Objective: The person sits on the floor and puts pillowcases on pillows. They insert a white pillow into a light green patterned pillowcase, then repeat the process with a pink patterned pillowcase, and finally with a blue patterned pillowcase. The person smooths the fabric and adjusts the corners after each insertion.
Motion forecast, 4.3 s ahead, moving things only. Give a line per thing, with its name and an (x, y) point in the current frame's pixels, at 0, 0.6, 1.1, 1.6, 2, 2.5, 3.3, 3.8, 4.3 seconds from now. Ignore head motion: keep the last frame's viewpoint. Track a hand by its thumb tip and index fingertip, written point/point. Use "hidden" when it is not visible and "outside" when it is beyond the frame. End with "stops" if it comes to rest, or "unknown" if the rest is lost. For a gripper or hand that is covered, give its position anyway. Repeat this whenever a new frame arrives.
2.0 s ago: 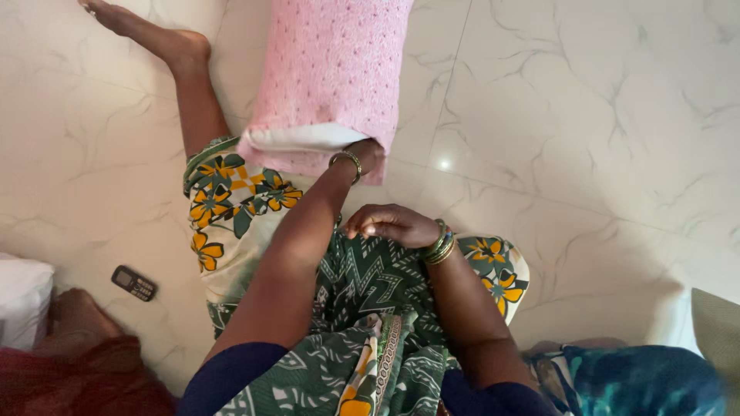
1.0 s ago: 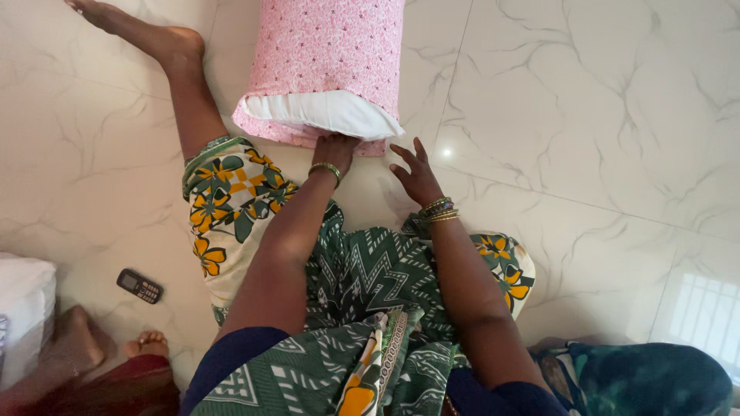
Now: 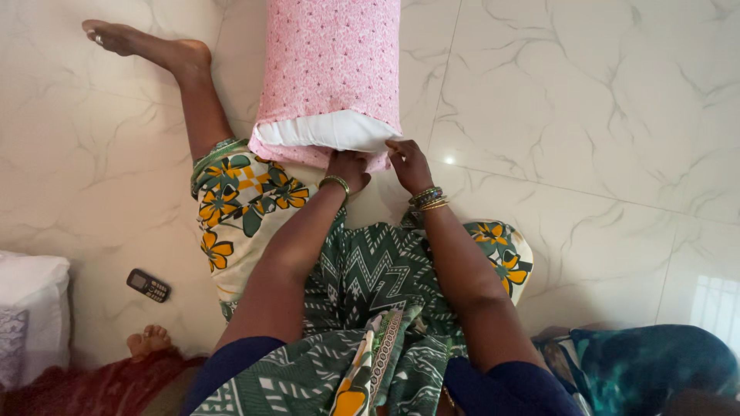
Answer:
pillow in pink patterned pillowcase: (332, 69) (356, 95) (369, 102) (380, 111) (382, 113) (381, 105) (375, 121) (387, 134) (397, 129)
left hand: (365, 176)/(365, 162) (391, 211)/(388, 199) (329, 183)/(332, 174) (320, 154)/(321, 147) (352, 148)/(347, 142) (410, 151)/(431, 127) (360, 183)/(362, 175) (366, 190)/(367, 170) (381, 164)/(383, 152)
right hand: (391, 157)/(388, 143) (365, 161)/(368, 156) (404, 165)/(412, 162) (438, 170)/(442, 165) (431, 174)/(432, 170) (433, 188)/(430, 180) (437, 167)/(437, 167) (455, 168)/(453, 167) (403, 203)/(407, 190)

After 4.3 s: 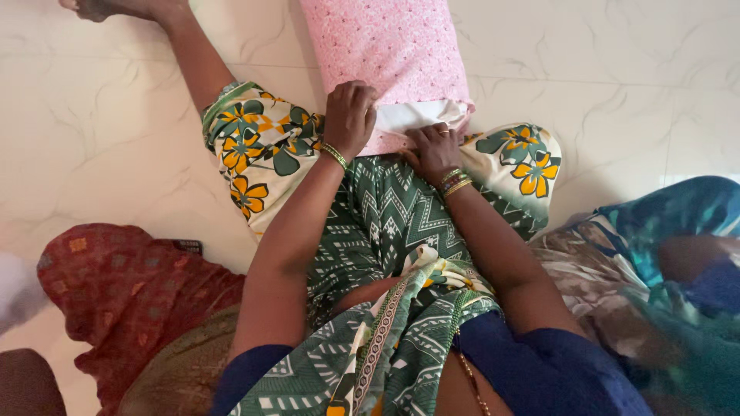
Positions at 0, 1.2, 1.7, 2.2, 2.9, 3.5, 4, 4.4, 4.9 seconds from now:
pillow in pink patterned pillowcase: (387, 58) (323, 33) (296, 9) (349, 11) outside outside outside (395, 4) (403, 5)
left hand: (375, 109)/(375, 93) (322, 202)/(319, 197) (292, 128)/(284, 130) (394, 113)/(393, 97) (437, 61)/(431, 38) (382, 103)/(378, 72) (377, 60)/(371, 43) (345, 95)/(339, 75) (389, 139)/(398, 110)
right hand: (407, 149)/(410, 133) (313, 80)/(308, 65) (410, 103)/(407, 84) (439, 63)/(441, 49) (466, 83)/(453, 75) (524, 24)/(518, 16) (492, 32)/(489, 27) (456, 79)/(453, 77) (412, 104)/(410, 83)

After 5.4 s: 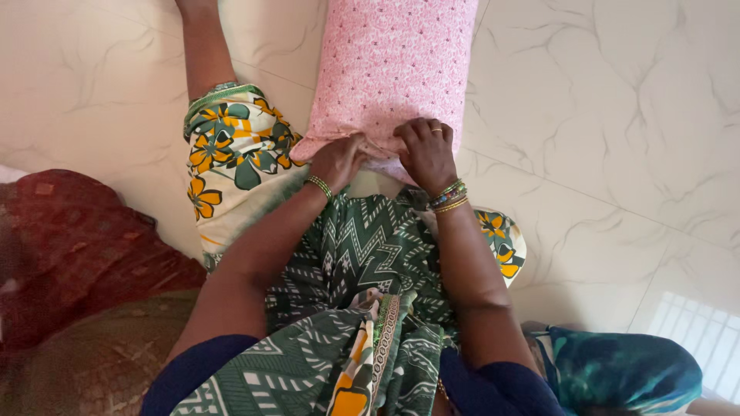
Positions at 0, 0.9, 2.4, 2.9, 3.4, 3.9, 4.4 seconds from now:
pillow in pink patterned pillowcase: (393, 72) (402, 62) (455, 50) (600, 151) (639, 233) (657, 236) (656, 209)
white pillow: hidden hidden (89, 70) (87, 54) (122, 5) (528, 96) (491, 103)
blue patterned pillowcase: outside outside outside (27, 28) outside (516, 40) (461, 71)
left hand: (363, 152)/(362, 143) (361, 137)/(361, 123) (187, 85)/(111, 61) (179, 98)/(111, 73) (72, 54)/(42, 41) (412, 96)/(437, 85) (423, 119)/(421, 106)
right hand: (400, 148)/(399, 135) (396, 153)/(396, 144) (452, 141)/(456, 145) (527, 182)/(535, 186) (569, 214)/(579, 215) (573, 181)/(587, 178) (562, 182)/(586, 177)

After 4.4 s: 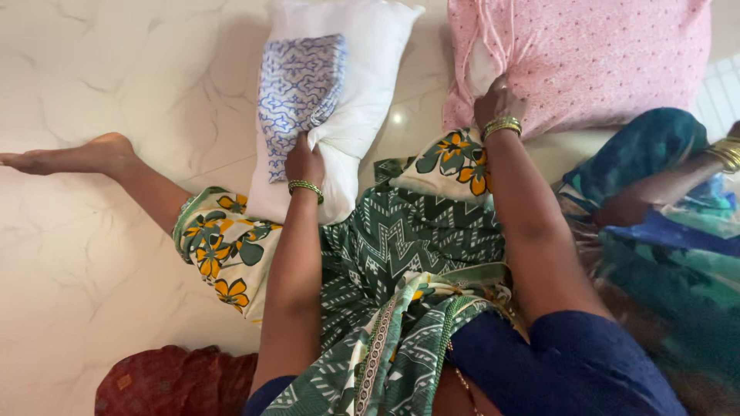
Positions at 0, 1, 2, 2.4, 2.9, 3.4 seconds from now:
pillow in pink patterned pillowcase: (584, 60) (556, 63) (556, 63) hidden hidden hidden
white pillow: (341, 104) (310, 108) (281, 123) stops
blue patterned pillowcase: (298, 98) (296, 91) (273, 108) (282, 132) (273, 140) (218, 195)
left hand: (317, 146)/(308, 136) (287, 163)/(271, 156) (304, 182)/(279, 168) (275, 184)/(281, 170) (277, 189)/(271, 200) (24, 271)/(43, 263)
right hand: (481, 99)/(501, 76) (361, 150)/(360, 112) (317, 188)/(294, 171) (309, 184)/(309, 145) (300, 164)/(295, 167) (360, 56)/(339, 55)

